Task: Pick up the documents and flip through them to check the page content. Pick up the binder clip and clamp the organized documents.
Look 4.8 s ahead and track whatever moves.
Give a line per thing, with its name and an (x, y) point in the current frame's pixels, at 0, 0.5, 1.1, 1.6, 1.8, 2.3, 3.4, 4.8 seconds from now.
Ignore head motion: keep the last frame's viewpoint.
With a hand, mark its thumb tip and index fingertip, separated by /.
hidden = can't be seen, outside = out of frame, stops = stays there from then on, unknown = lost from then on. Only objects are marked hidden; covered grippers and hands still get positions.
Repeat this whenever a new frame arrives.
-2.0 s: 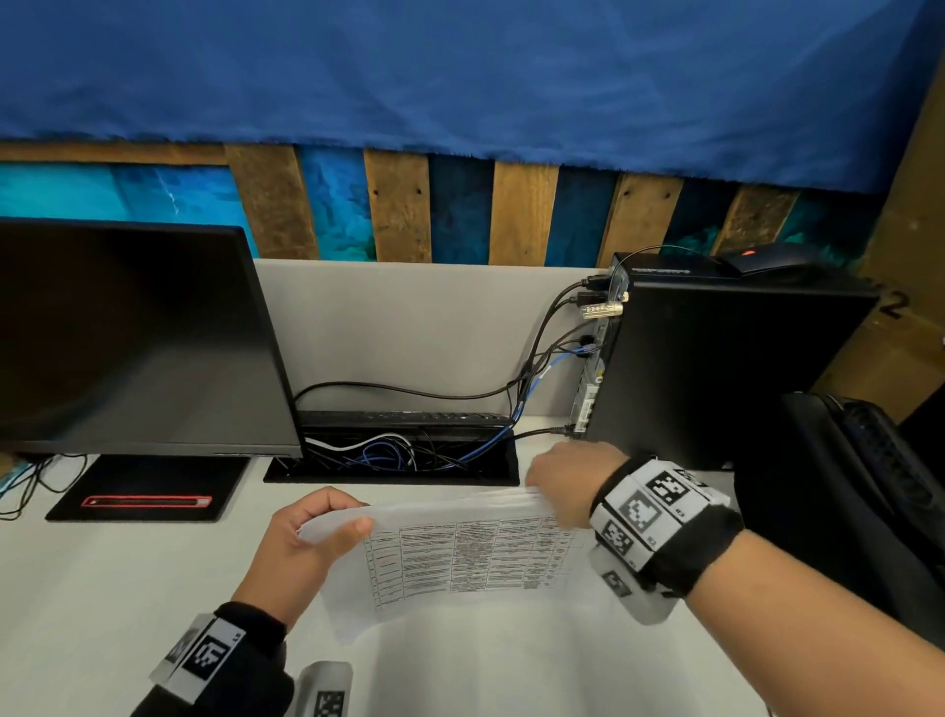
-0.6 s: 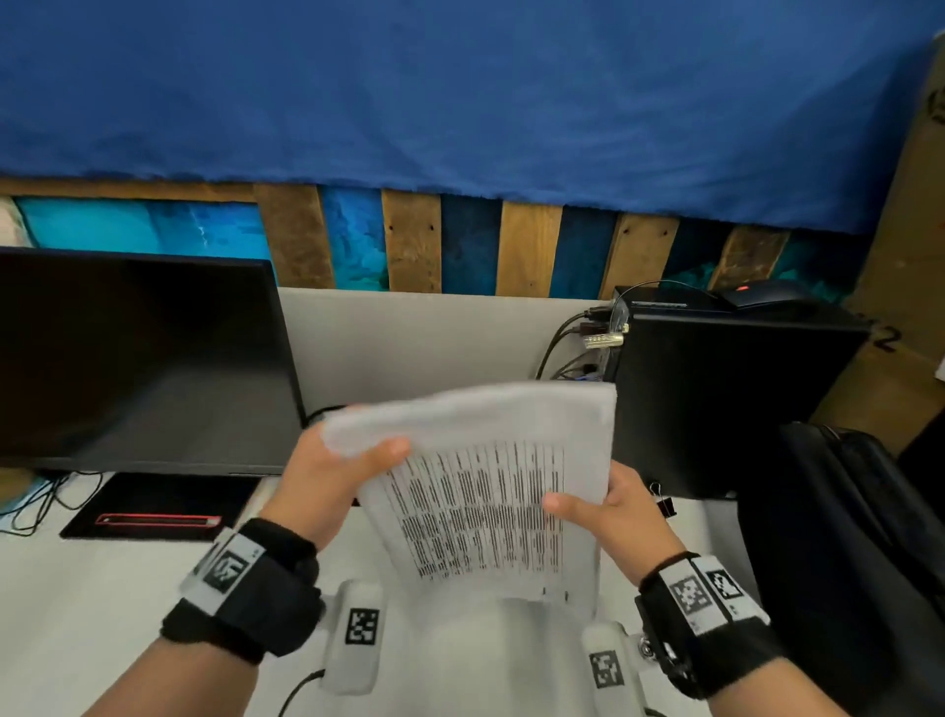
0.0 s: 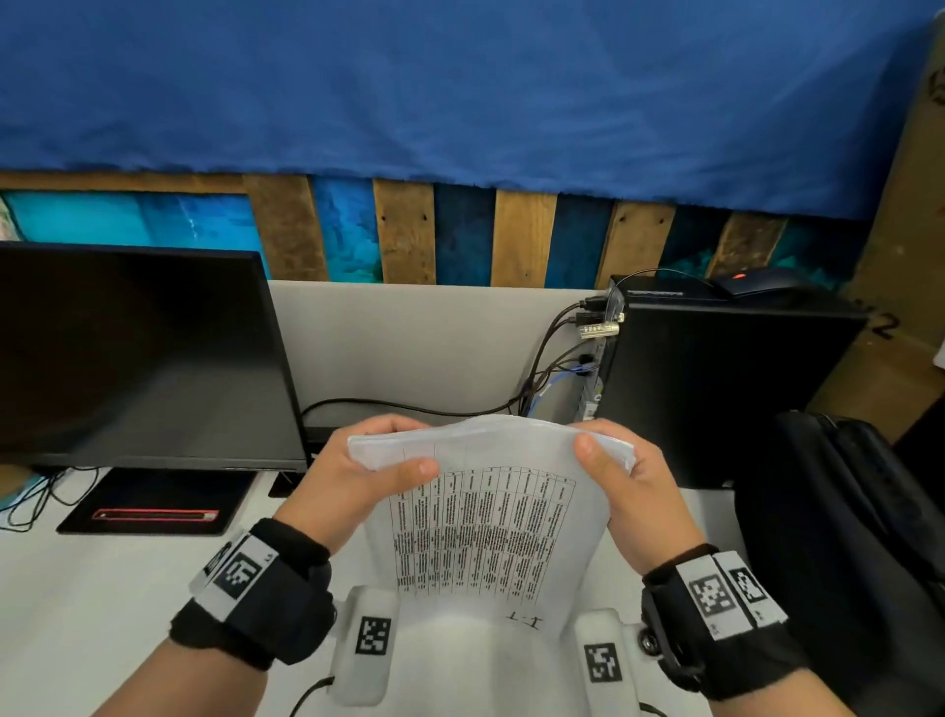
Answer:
stack of printed documents: (484, 525) (483, 523) (482, 533) (479, 535) (475, 541) (484, 528) (478, 525) (504, 501)
left hand: (436, 471)/(438, 443) (422, 418)/(438, 420) (433, 467)/(440, 442) (413, 475)/(390, 451) (418, 463)/(429, 438) (435, 447)/(450, 412) (427, 445)/(446, 424) (440, 421)/(452, 413)
right hand: (581, 442)/(557, 445) (573, 422)/(547, 429) (557, 451)/(545, 450) (567, 445)/(553, 443) (560, 443)/(550, 445) (555, 448)/(555, 437) (552, 449)/(543, 439) (658, 461)/(649, 454)

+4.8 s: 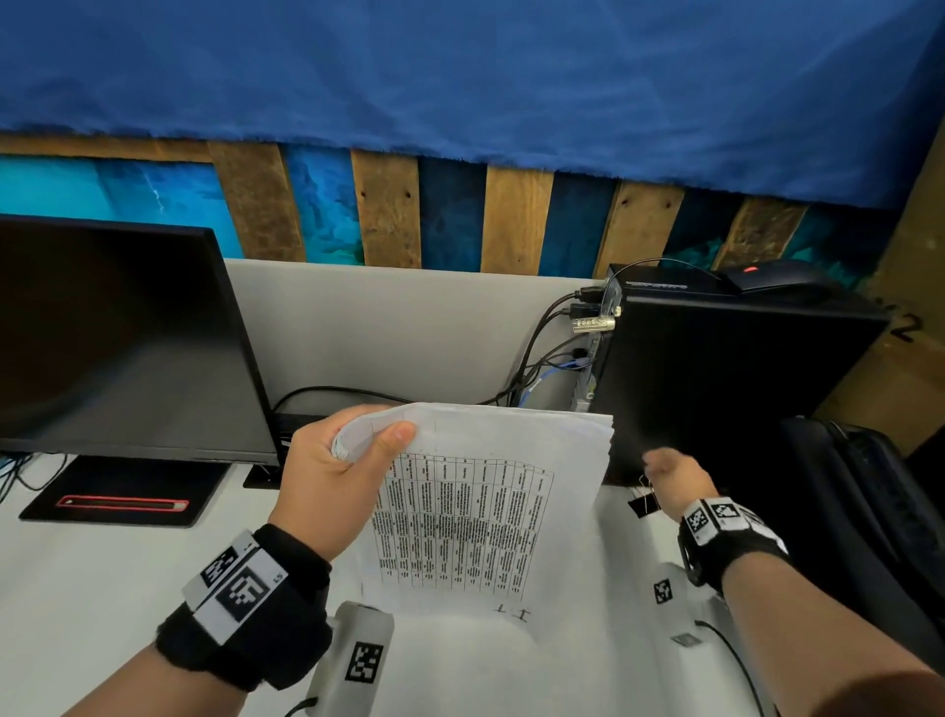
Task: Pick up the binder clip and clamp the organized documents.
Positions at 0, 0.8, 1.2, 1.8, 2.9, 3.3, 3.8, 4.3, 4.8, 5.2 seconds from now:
stack of printed documents: (472, 517) (478, 512) (479, 509) (478, 526) (464, 547) (467, 545) (466, 551) (467, 547) (469, 564) (460, 551)
black binder clip: (644, 504) (623, 500) (607, 529) (609, 577) (461, 426) (474, 410) (472, 433) (481, 441) (485, 439) (470, 436)
right hand: (651, 465)/(643, 457) (652, 507)/(629, 490) (627, 521)/(646, 502) (627, 565)/(630, 556) (469, 389)/(455, 352) (487, 371)/(474, 342) (475, 385)/(469, 360) (474, 412)/(471, 368) (467, 416)/(505, 392) (450, 408)/(488, 388)

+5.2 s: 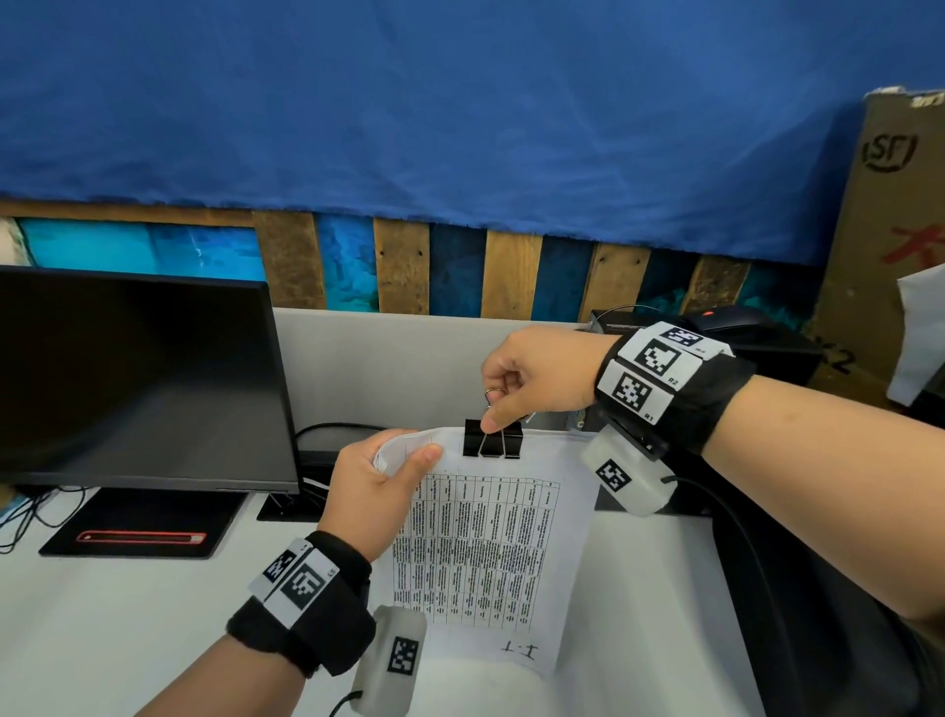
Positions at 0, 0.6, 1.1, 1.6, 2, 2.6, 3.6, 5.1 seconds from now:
stack of printed documents: (480, 547) (482, 548) (483, 555) (482, 554) (478, 554) (475, 555) (463, 556) (391, 655)
black binder clip: (493, 439) (493, 440) (492, 454) (498, 456) (487, 448) (493, 466) (478, 443) (405, 526)
left hand: (432, 445)/(441, 440) (436, 447)/(442, 443) (432, 464)/(442, 456) (439, 473)/(452, 454) (428, 456)/(440, 450) (437, 464)/(452, 458) (405, 444)/(412, 437) (310, 605)/(313, 590)
right hand: (472, 422)/(501, 407) (474, 425)/(501, 409) (504, 436)/(513, 424) (517, 473)/(542, 474) (498, 412)/(491, 418) (473, 511)/(486, 470) (548, 463)/(541, 469) (484, 616)/(481, 615)

